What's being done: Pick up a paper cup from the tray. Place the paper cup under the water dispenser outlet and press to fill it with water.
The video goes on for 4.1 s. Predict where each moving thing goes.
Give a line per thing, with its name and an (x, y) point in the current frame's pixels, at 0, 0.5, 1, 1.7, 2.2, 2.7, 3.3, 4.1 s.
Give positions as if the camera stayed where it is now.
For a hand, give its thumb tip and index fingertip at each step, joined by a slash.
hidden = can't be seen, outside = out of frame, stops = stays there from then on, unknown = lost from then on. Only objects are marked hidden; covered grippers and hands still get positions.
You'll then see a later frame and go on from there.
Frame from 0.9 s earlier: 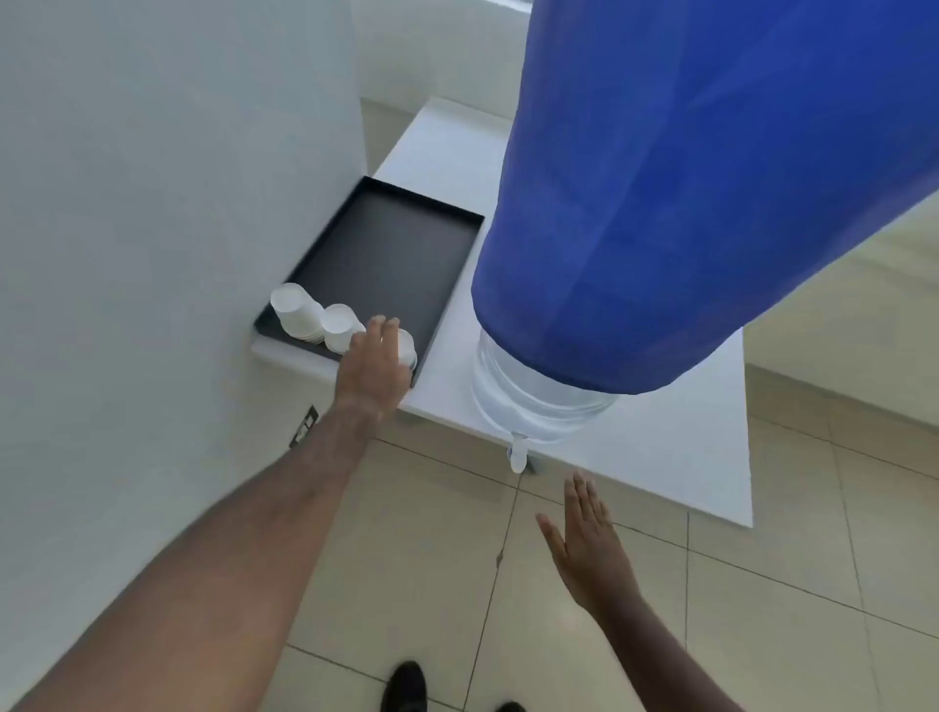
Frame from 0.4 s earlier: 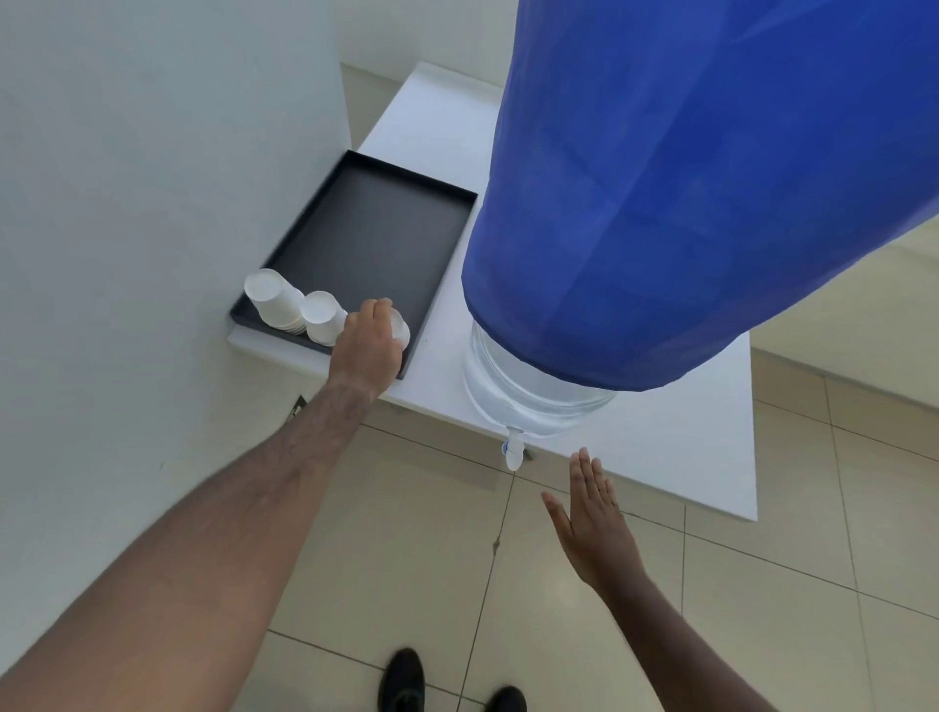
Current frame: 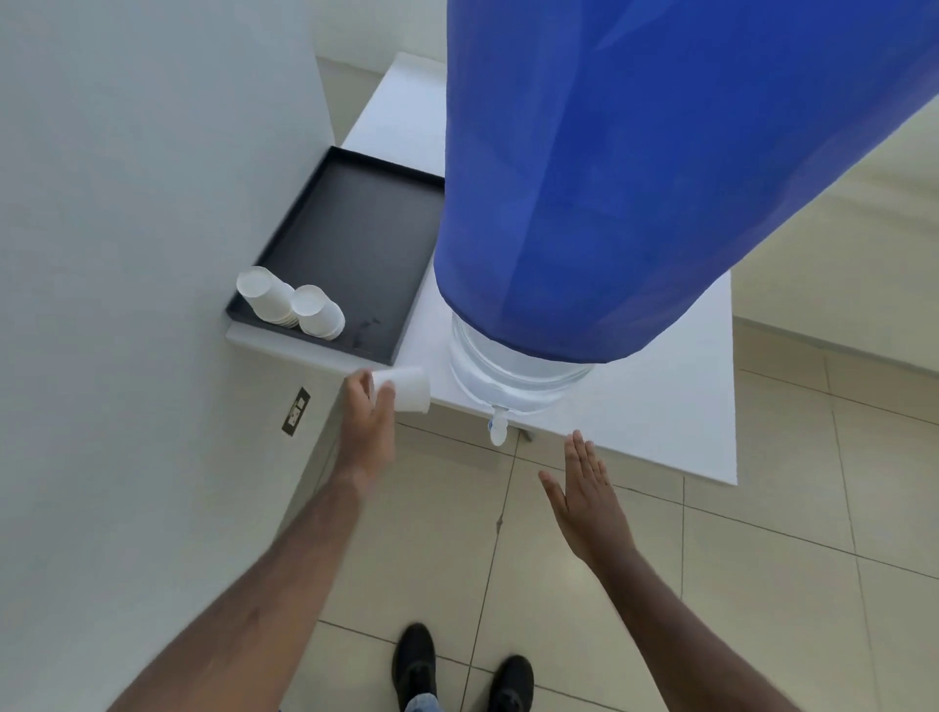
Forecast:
white paper cup: (401, 389) (509, 508) (541, 517) (512, 458) (495, 443) (492, 438) stops
left hand: (389, 382)/(381, 375) (480, 508)/(514, 506) (493, 491)/(492, 483) (496, 448)/(500, 426) (496, 440)/(496, 423) (501, 435)/(497, 424) (503, 426)/(502, 422) (503, 414)/(499, 411)
right hand: (545, 477)/(570, 438) (491, 555)/(512, 490) (516, 545)/(545, 508) (491, 478)/(517, 451) (473, 460)/(501, 437) (470, 456)/(497, 431) stops

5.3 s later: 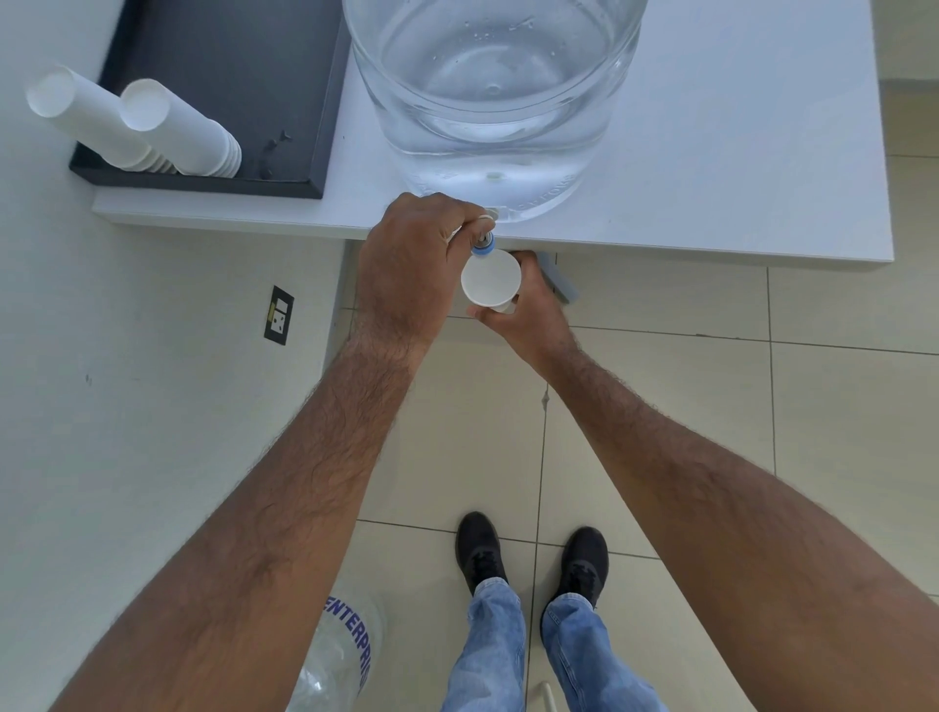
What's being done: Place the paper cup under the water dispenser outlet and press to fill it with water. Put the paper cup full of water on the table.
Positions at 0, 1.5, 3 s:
white paper cup: (491, 279) (585, 301) (754, 154)
white dispenser tap lever: (484, 223) hidden (467, 256)
left hand: (477, 211)/(476, 210) (534, 262)/(546, 218) (694, 224)/(650, 171)
right hand: (466, 308)/(500, 266) (556, 330)/(594, 282) (728, 221)/(787, 168)

